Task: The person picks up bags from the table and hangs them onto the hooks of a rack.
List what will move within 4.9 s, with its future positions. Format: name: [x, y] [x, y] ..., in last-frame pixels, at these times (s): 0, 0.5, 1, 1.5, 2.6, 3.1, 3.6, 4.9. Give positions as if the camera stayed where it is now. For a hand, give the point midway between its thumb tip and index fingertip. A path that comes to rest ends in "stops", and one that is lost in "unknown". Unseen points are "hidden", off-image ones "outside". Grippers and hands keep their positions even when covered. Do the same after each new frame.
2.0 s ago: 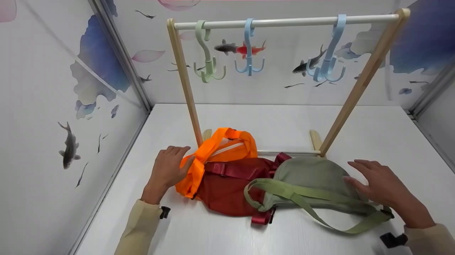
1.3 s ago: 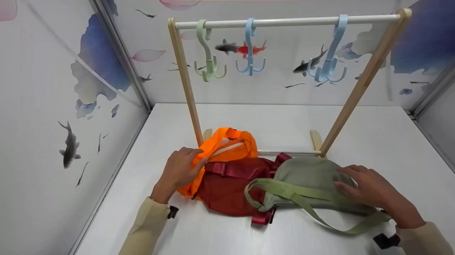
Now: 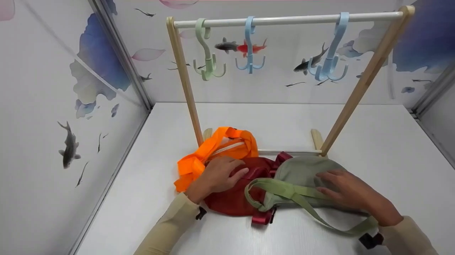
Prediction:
left hand: [249, 170] [265, 175] [273, 186] [272, 188] [272, 180] [272, 176] [273, 171] [273, 147]
right hand: [319, 183] [313, 185] [308, 188] [304, 190] [321, 194] [326, 191] [333, 183] [341, 161]

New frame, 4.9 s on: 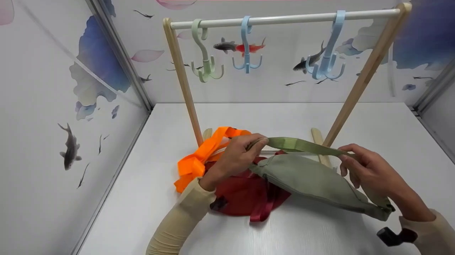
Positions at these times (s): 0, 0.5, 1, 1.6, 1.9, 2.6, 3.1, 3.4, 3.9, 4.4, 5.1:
olive green shoulder bag: [313, 181] [313, 182] [302, 188] [299, 198] [299, 201] [302, 205] [302, 206] [298, 201] [295, 199] [301, 206] [303, 209]
left hand: [271, 147] [269, 136] [266, 133] [267, 141] [266, 145] [282, 159] [278, 157] [282, 154] [283, 163] [282, 167] [283, 160]
right hand: [341, 160] [334, 165] [320, 181] [303, 193] [298, 187] [286, 166] [284, 162] [284, 146] [283, 159] [306, 156] [336, 146]

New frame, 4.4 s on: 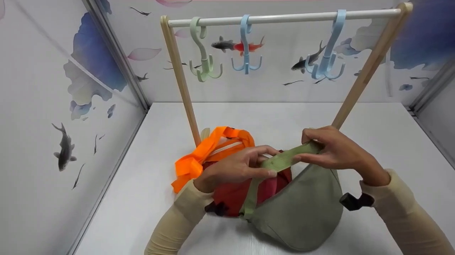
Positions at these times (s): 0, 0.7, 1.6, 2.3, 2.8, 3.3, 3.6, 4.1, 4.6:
olive green shoulder bag: [300, 207] [303, 210] [304, 195] [303, 172] [302, 170] [294, 160] [294, 160] [296, 161] [298, 163]
left hand: [281, 168] [282, 160] [284, 130] [278, 115] [281, 103] [280, 83] [283, 78] [287, 76] [286, 80]
right hand: [305, 156] [335, 147] [350, 131] [367, 105] [367, 92] [360, 89] [356, 88] [355, 87] [349, 91]

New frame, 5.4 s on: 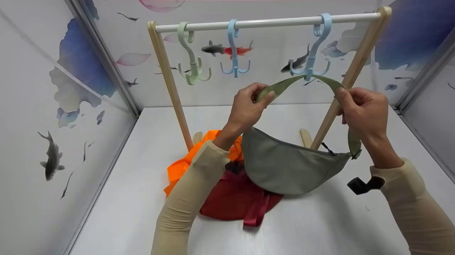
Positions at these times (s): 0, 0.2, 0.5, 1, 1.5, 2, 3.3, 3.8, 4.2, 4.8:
left hand: [276, 94] [278, 99] [280, 104] [282, 109] [279, 107] [277, 108] [263, 126] [257, 137] [251, 146] [247, 157]
right hand: [339, 96] [339, 97] [338, 98] [337, 99] [335, 100] [338, 99] [304, 142] [295, 157] [289, 169] [277, 182]

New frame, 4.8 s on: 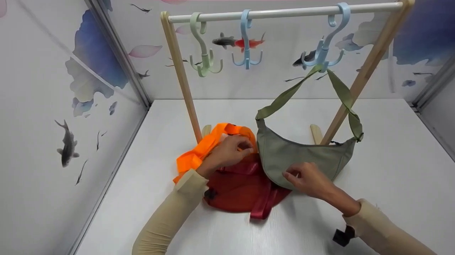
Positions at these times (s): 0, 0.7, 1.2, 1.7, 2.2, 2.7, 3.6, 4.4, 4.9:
left hand: [256, 151] [258, 163] [257, 166] [256, 167] [251, 174] [247, 170] [242, 153] [241, 143] [232, 132]
right hand: [286, 177] [277, 190] [272, 196] [268, 198] [268, 196] [269, 192] [268, 172] [262, 165] [261, 168]

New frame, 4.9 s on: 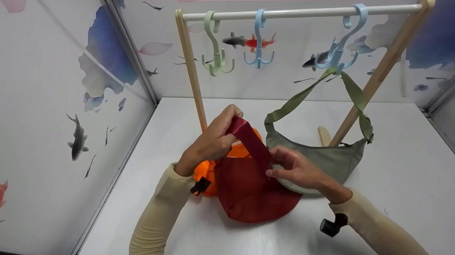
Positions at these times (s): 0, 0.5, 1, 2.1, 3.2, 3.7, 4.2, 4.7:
dark red shoulder bag: [254, 190] [259, 194] [256, 200] [253, 187] [256, 186] [260, 182] [261, 183] [264, 177]
left hand: [242, 131] [229, 115] [220, 107] [214, 100] [235, 110] [238, 117] [231, 111] [234, 103]
right hand: [269, 168] [262, 171] [257, 173] [306, 131] [314, 117] [315, 117] [311, 116] [306, 106]

